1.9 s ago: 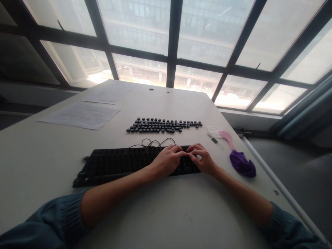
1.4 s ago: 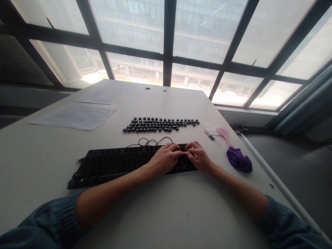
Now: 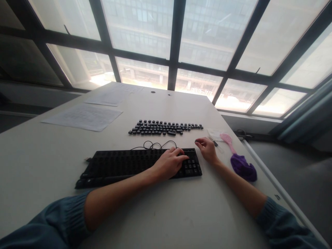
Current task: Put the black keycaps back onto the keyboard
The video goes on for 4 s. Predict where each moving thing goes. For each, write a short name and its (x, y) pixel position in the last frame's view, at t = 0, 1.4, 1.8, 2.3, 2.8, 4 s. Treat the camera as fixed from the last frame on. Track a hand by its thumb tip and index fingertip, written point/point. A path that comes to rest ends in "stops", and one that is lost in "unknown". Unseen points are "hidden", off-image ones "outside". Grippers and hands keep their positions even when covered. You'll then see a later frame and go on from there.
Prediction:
black keycap: (196, 142) (192, 155) (192, 155) (192, 156) (192, 157) hidden
left hand: (181, 161)/(189, 159) (181, 161)/(189, 159) (181, 161)/(189, 158) (181, 160)/(189, 158) (180, 160)/(189, 159) (186, 145)/(190, 142)
right hand: (196, 142)/(195, 141) (192, 156)/(193, 158) (193, 156)/(193, 159) (194, 156)/(196, 162) (194, 157)/(196, 163) (202, 141)/(201, 139)

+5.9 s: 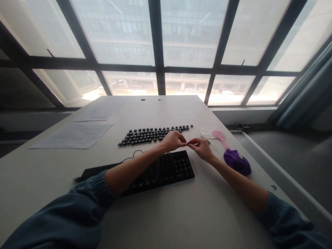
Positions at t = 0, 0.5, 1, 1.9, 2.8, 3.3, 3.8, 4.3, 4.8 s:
black keycap: (187, 144) (184, 152) (185, 153) (185, 153) (185, 154) (185, 154) hidden hidden hidden
left hand: (186, 144)/(186, 144) (182, 156)/(183, 155) (183, 155)/(184, 155) (183, 155)/(184, 156) (185, 158)/(181, 164) (185, 157)/(182, 162) (178, 139)/(181, 138) (185, 128)/(186, 128) (186, 129)/(186, 131)
right hand: (188, 144)/(187, 144) (185, 154)/(185, 155) (186, 155)/(186, 155) (188, 157)/(186, 158) (190, 158)/(188, 160) (189, 157)/(188, 159) (193, 141)/(192, 141) (189, 129)/(188, 128) (189, 129)/(187, 129)

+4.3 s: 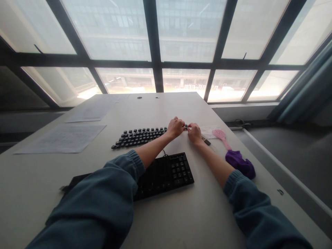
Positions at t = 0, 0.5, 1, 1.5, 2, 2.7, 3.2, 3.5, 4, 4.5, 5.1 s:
black keycap: hidden hidden (181, 121) (169, 161) (174, 159) (174, 160) (174, 159) (174, 160) (175, 161) hidden hidden
black keycap: hidden hidden (186, 128) (180, 135) (177, 159) (177, 160) (177, 160) (177, 160) (177, 161) hidden hidden
left hand: (185, 127)/(185, 127) (185, 128)/(186, 131) (182, 121)/(181, 120) (171, 164)/(171, 163) (172, 163)/(175, 162) (173, 163)/(176, 164) (173, 162)/(175, 162) (173, 162)/(177, 164) (171, 165)/(178, 167) (165, 160)/(174, 159) (114, 156)/(124, 151)
right hand: (189, 129)/(187, 128) (189, 128)/(187, 128) (187, 128)/(186, 128) (181, 136)/(182, 137) (179, 161)/(177, 163) (180, 162)/(177, 165) (179, 162)/(178, 167) (180, 162)/(178, 166) (180, 163)/(179, 167) (184, 157)/(180, 158) (189, 151)/(186, 154)

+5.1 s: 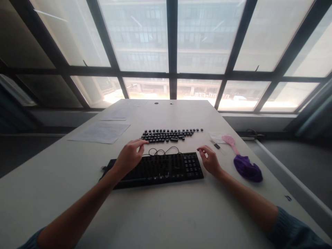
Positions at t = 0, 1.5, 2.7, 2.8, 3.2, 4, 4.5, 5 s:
black keycap: hidden (184, 137) (185, 170) (185, 169) (185, 169) (185, 171) hidden hidden
left hand: (143, 146)/(149, 144) (113, 167)/(115, 163) (129, 166)/(133, 161) (128, 166)/(132, 161) (129, 165)/(132, 161) (123, 163)/(126, 159) (127, 166)/(129, 160) (143, 130)/(144, 130)
right hand: (201, 150)/(197, 152) (184, 139)/(183, 139) (185, 172)/(184, 171) (186, 171)/(185, 171) (186, 169)/(186, 173) (187, 174)/(186, 173) (194, 169)/(196, 173) (188, 167)/(188, 171)

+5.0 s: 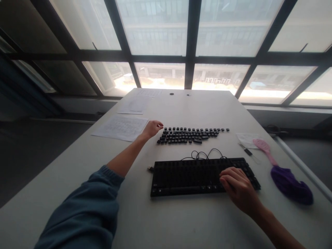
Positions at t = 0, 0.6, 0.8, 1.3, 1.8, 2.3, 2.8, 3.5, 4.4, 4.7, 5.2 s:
black keycap: (165, 128) (164, 129) (158, 141) (156, 164) (157, 165) (157, 165) (157, 166) (157, 167) hidden hidden hidden
left hand: (163, 127)/(164, 127) (164, 130)/(164, 129) (159, 142)/(158, 140) (157, 165)/(158, 164) (157, 166)/(158, 168) (157, 166)/(156, 167) (157, 167)/(158, 168) (156, 167)/(158, 171) (159, 139)/(160, 136) (168, 129)/(170, 127) (170, 127)/(171, 126)
right hand: (222, 179)/(222, 184) (216, 170)/(215, 174) (202, 152)/(200, 154) (175, 149)/(175, 152) (159, 166)/(157, 169) (162, 166)/(158, 171) (162, 166)/(156, 170) (164, 169)/(156, 171) (178, 131)/(177, 130) (175, 127)/(175, 127) (174, 127)/(173, 127)

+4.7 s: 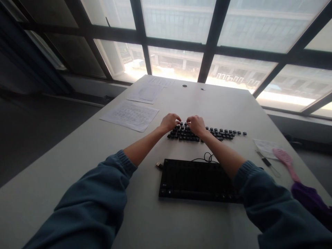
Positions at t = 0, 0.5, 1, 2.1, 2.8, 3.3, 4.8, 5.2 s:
black keycap: (181, 123) (181, 121) (175, 158) (179, 161) stops
black keycap: (186, 124) (186, 122) (182, 159) (181, 162) stops
left hand: (180, 123)/(182, 122) (182, 122)/(183, 121) (175, 158)/(175, 156) (178, 161)/(177, 160) (178, 162)/(177, 162) (178, 161)/(178, 162) (178, 164)/(177, 168) (178, 163)/(179, 164)
right hand: (188, 123)/(187, 123) (187, 122)/(186, 122) (184, 159)/(181, 159) (183, 162)/(181, 165) (184, 163)/(182, 165) (184, 162)/(182, 166) (182, 165)/(182, 172) (182, 163)/(181, 168)

